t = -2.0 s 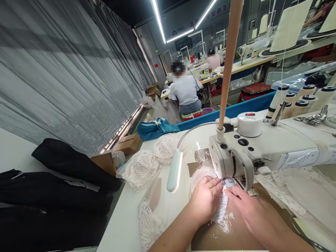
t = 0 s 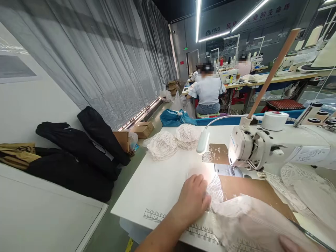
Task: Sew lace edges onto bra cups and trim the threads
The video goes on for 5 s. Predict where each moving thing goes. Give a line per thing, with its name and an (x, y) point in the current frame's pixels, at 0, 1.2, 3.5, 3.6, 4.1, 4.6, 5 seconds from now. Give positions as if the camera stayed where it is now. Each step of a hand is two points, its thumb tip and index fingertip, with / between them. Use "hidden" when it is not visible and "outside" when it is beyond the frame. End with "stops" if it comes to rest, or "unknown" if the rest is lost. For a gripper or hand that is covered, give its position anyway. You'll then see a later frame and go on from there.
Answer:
white lace bra cup: (206, 185) (169, 176) stops
white lace bra cup: hidden (238, 231) (229, 239) (229, 240) (232, 240) (209, 210) (212, 180)
left hand: (209, 195)/(209, 187) (210, 240)/(221, 204) (226, 224)/(220, 235) (227, 225)/(217, 235) (231, 225)/(231, 230) (198, 179)/(194, 189) (228, 193)/(229, 194)

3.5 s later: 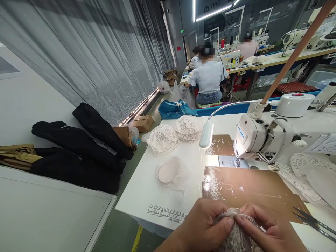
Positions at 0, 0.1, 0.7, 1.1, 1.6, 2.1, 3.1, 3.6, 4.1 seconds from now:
white lace bra cup: (236, 232) (237, 233) (241, 234) (219, 201) (217, 172) (222, 171) (220, 160) (229, 179) (234, 198)
left hand: (235, 222)/(228, 232) (236, 224)/(225, 233) (241, 225)/(239, 226) (203, 175)/(198, 185) (233, 185)/(234, 186) (236, 179)/(238, 182) (231, 169)/(238, 161) (227, 194)/(240, 194) (239, 188)/(241, 175)

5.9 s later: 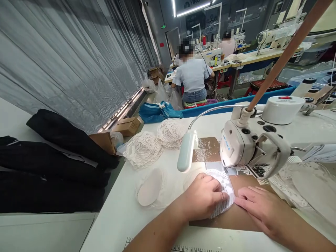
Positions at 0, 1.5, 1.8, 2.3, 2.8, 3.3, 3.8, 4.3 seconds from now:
white lace bra cup: (215, 190) (214, 191) (214, 190) (211, 179) (209, 171) (204, 165) (212, 185) (215, 193)
left hand: (220, 201)/(228, 198) (225, 205)/(232, 192) (222, 203)/(230, 189) (218, 189)/(226, 178) (220, 187)/(228, 181) (216, 177)/(223, 171) (217, 185)/(210, 183) (224, 193)/(224, 183)
right hand: (249, 205)/(236, 207) (247, 203)/(239, 208) (245, 202)/(238, 207) (243, 194)/(231, 193) (243, 190)/(225, 178) (243, 189)/(226, 178) (244, 188)/(229, 180) (243, 191)/(226, 181)

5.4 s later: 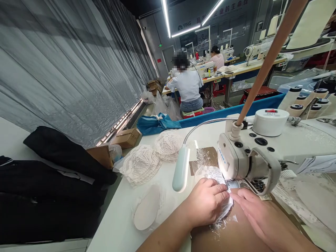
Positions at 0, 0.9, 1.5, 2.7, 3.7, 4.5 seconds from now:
white lace bra cup: (214, 193) (212, 187) (211, 186) (212, 185) (210, 183) (209, 180)
left hand: (226, 205)/(231, 197) (230, 213)/(228, 199) (231, 212)/(233, 201) (228, 212)/(228, 208) (230, 203)/(229, 192) (228, 206)/(230, 200)
right hand: (246, 208)/(226, 194) (246, 204)/(228, 195) (255, 214)/(230, 201) (252, 213)/(229, 207) (251, 207)/(230, 195) (248, 207)/(229, 196)

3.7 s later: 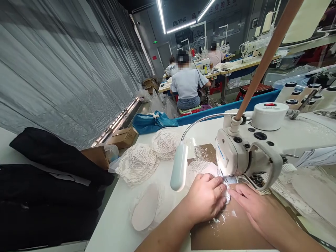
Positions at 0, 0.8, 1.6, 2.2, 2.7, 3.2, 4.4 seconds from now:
white lace bra cup: (148, 208) (148, 208) (148, 208) (149, 222) outside (231, 218) (226, 214)
white lace bra cup: (209, 180) (207, 176) (201, 169) (190, 172) stops
left hand: (229, 199)/(228, 188) (227, 202)/(228, 195) (217, 189)/(216, 178) (157, 196)/(151, 191) outside/(205, 239) (214, 194)/(219, 182) (226, 207)/(227, 186)
right hand: (249, 202)/(228, 191) (246, 202)/(227, 192) (242, 198)/(227, 188) unknown

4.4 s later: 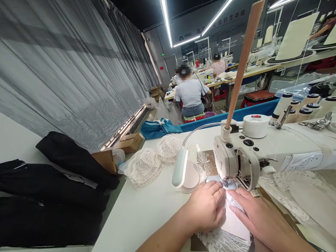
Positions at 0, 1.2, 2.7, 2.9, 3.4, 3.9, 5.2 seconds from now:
white lace bra cup: (226, 218) (217, 214) (216, 204) (215, 201) (213, 194) (212, 187) (213, 189)
left hand: (225, 211)/(227, 191) (228, 219)/(228, 201) (223, 205)/(229, 192) (221, 205)/(229, 192) (221, 198)/(223, 186) (222, 205)/(216, 203) (223, 207)/(227, 195)
right hand: (235, 204)/(228, 194) (242, 208)/(226, 200) (244, 204)/(228, 193) (244, 205)/(228, 194) (243, 203)/(227, 191) (243, 201)/(228, 191) (251, 208)/(229, 196)

